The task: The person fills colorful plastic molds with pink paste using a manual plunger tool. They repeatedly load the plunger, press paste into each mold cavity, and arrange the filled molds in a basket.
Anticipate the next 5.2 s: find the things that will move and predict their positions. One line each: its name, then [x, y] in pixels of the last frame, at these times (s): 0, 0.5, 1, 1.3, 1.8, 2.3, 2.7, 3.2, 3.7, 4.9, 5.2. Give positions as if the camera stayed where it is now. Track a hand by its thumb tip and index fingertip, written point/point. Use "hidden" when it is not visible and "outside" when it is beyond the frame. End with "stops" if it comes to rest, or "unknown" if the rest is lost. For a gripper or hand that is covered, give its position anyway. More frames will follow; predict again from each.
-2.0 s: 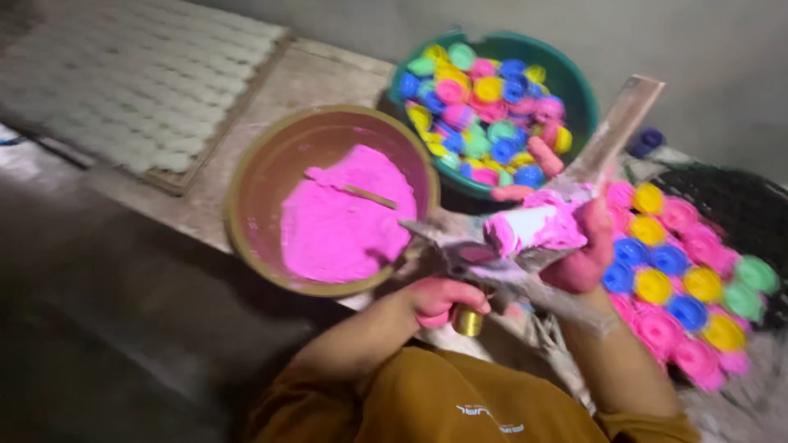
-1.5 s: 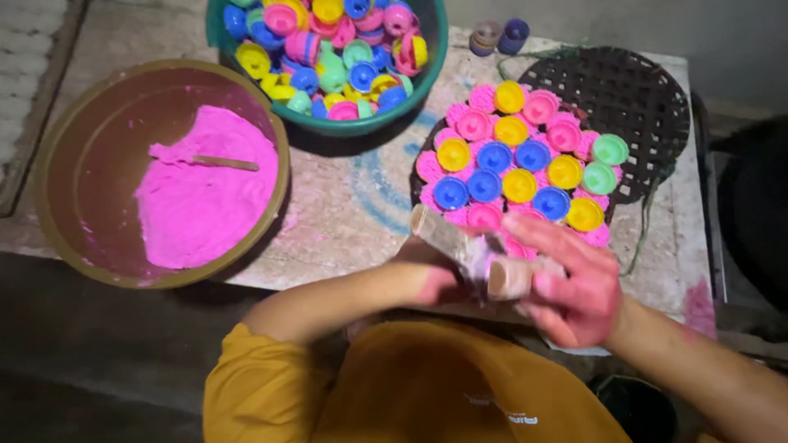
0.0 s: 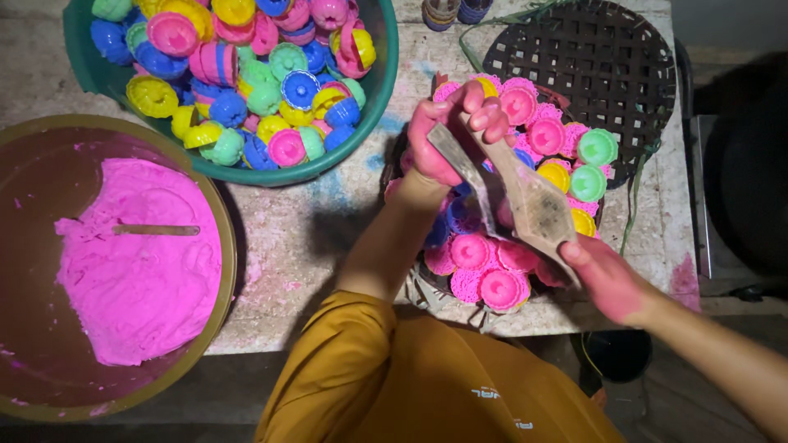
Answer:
wooden plunger press with brass nozzle: [517, 203] [522, 202] [524, 199] [532, 193] [554, 181] [551, 219] [545, 194] [540, 188] [543, 181] [624, 155] [523, 411]
left hand: [438, 107]/[464, 113] [447, 103]/[478, 104] [456, 95]/[484, 101] [462, 93]/[494, 101] [458, 206]/[476, 171] [467, 106]/[520, 120] [468, 92]/[489, 117] [472, 85]/[488, 108] [483, 77]/[494, 100] [490, 229]/[508, 182] [523, 383]/[534, 352]
right hand: [566, 245]/[544, 263] [574, 239]/[550, 271] [575, 237]/[549, 273] [583, 231]/[557, 250] [597, 238]/[565, 247] [605, 236]/[564, 264] [592, 218]/[582, 256] [584, 211]/[580, 245] [584, 204]/[582, 236] [643, 217]/[627, 220] outside/[643, 385]

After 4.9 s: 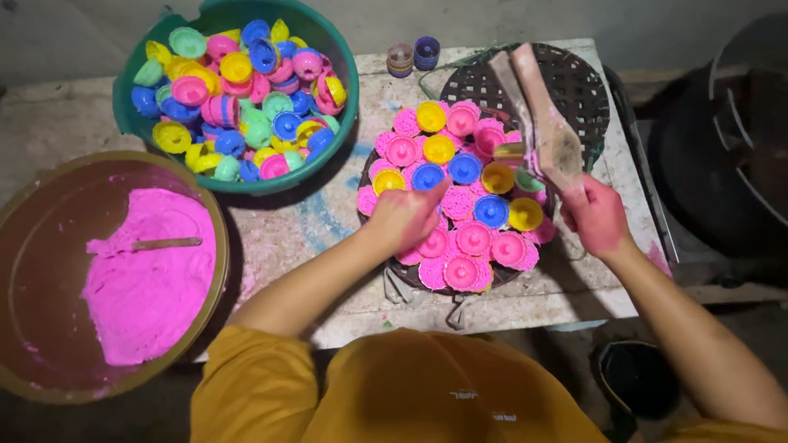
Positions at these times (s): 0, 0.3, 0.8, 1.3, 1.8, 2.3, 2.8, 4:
wooden plunger press with brass nozzle: [542, 141] [441, 329] outside [49, 381] outside outside outside [59, 319]
thin flat spatula: [164, 244] [164, 244] [164, 244] [164, 244] [136, 248] [135, 276] [134, 309] hidden
left hand: [437, 209]/[448, 169] [450, 316]/[461, 293] outside/[314, 434] [73, 439]/[94, 413] outside outside outside [35, 322]/[50, 303]
right hand: [564, 190]/[559, 199] [508, 351]/[519, 281] outside/[385, 421] [35, 292]/outside [127, 248]/[130, 241] [16, 298]/[30, 288] [110, 322]/[116, 324] [30, 349]/[12, 340]

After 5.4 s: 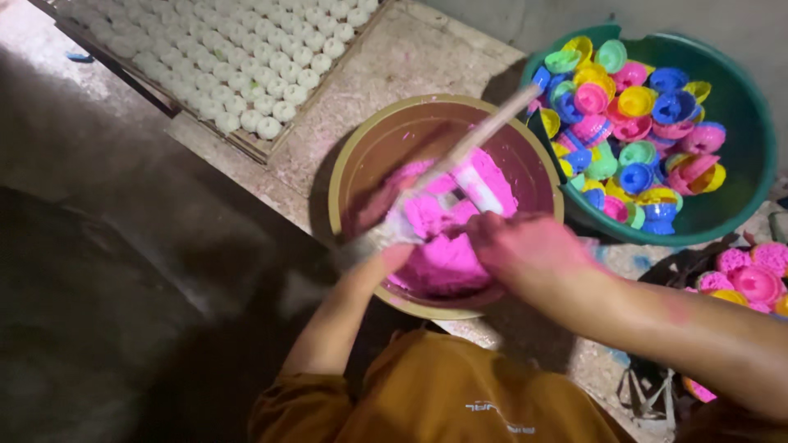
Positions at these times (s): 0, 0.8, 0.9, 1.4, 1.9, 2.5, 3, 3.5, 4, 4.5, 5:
wooden plunger press with brass nozzle: [421, 203] [403, 162] [399, 159] [488, 171] [740, 420] outside outside outside outside outside outside
thin flat spatula: [453, 230] [461, 208] [453, 220] [466, 219] [477, 217] stops
left hand: [417, 210]/[405, 175] [410, 175]/[370, 129] [404, 174]/[358, 123] [464, 229]/[475, 221] [713, 440]/[721, 402] outside outside [759, 401]/[768, 396] outside outside outside
right hand: [507, 252]/[487, 231] [478, 225]/[472, 197] [472, 237]/[465, 210] [566, 208]/[571, 159] outside outside outside outside outside outside outside

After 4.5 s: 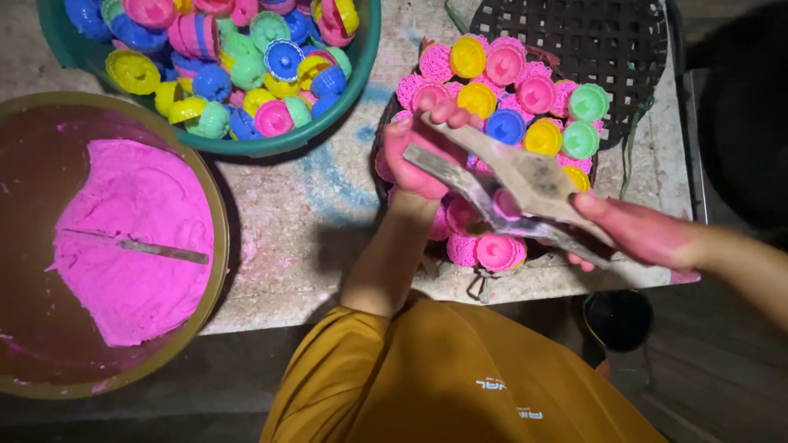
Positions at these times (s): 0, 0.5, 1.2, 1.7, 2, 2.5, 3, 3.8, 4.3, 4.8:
wooden plunger press with brass nozzle: [517, 194] [494, 191] [498, 198] [507, 173] [521, 181] [563, 184] [547, 188] [544, 173] [543, 170] [541, 180]
left hand: [404, 126]/[425, 109] [387, 118]/[405, 117] [398, 116]/[419, 116] [410, 96]/[431, 99] [444, 142]/[475, 146] [467, 214]/[484, 161] [444, 96]/[470, 119] [450, 87]/[466, 110] [453, 82]/[469, 107] [460, 101]/[499, 124]
right hand: [574, 196]/[562, 242] [542, 215]/[541, 246] [547, 214]/[544, 252] [560, 199]/[561, 228] [573, 214]/[547, 222] [615, 226]/[582, 255] [594, 217]/[595, 249] [579, 201]/[589, 212] [583, 198]/[588, 214] [592, 212]/[598, 232]

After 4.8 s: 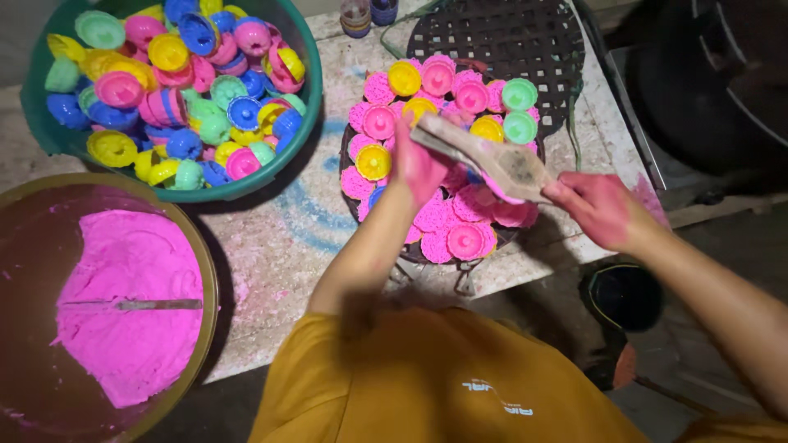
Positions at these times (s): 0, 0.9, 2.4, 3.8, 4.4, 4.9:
wooden plunger press with brass nozzle: [499, 169] [502, 417] outside outside outside [10, 433]
thin flat spatula: [150, 304] hidden [91, 363] [179, 389] [73, 406] outside
left hand: [412, 115]/[452, 128] [519, 362]/[523, 342] outside outside outside/[11, 437] outside
right hand: [550, 187]/[563, 206] [590, 402]/[584, 346] [69, 391]/[64, 371] [150, 426]/[129, 425] outside/[26, 437] outside

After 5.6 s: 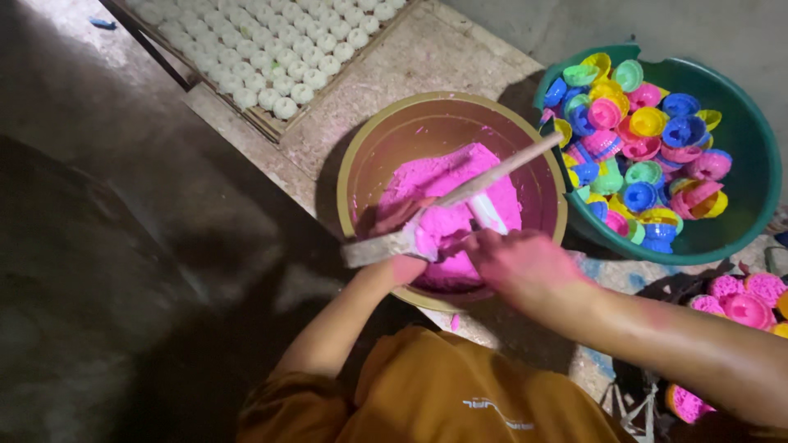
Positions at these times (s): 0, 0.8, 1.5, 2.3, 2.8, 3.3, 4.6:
wooden plunger press with brass nozzle: [441, 219] [424, 196] [417, 197] [409, 147] [412, 140] [388, 135] outside
thin flat spatula: [456, 246] [491, 218] [481, 228] [455, 235] [461, 217] [501, 196] [636, 293]
left hand: [440, 228]/[434, 200] [434, 219]/[417, 169] [429, 210]/[417, 166] [424, 165]/[387, 114] [415, 161]/[378, 119] [411, 180]/[406, 165] outside
right hand: [499, 261]/[477, 233] [571, 255]/[533, 226] [539, 251]/[511, 219] [473, 252]/[466, 222] [471, 232]/[467, 209] [503, 225]/[498, 200] outside

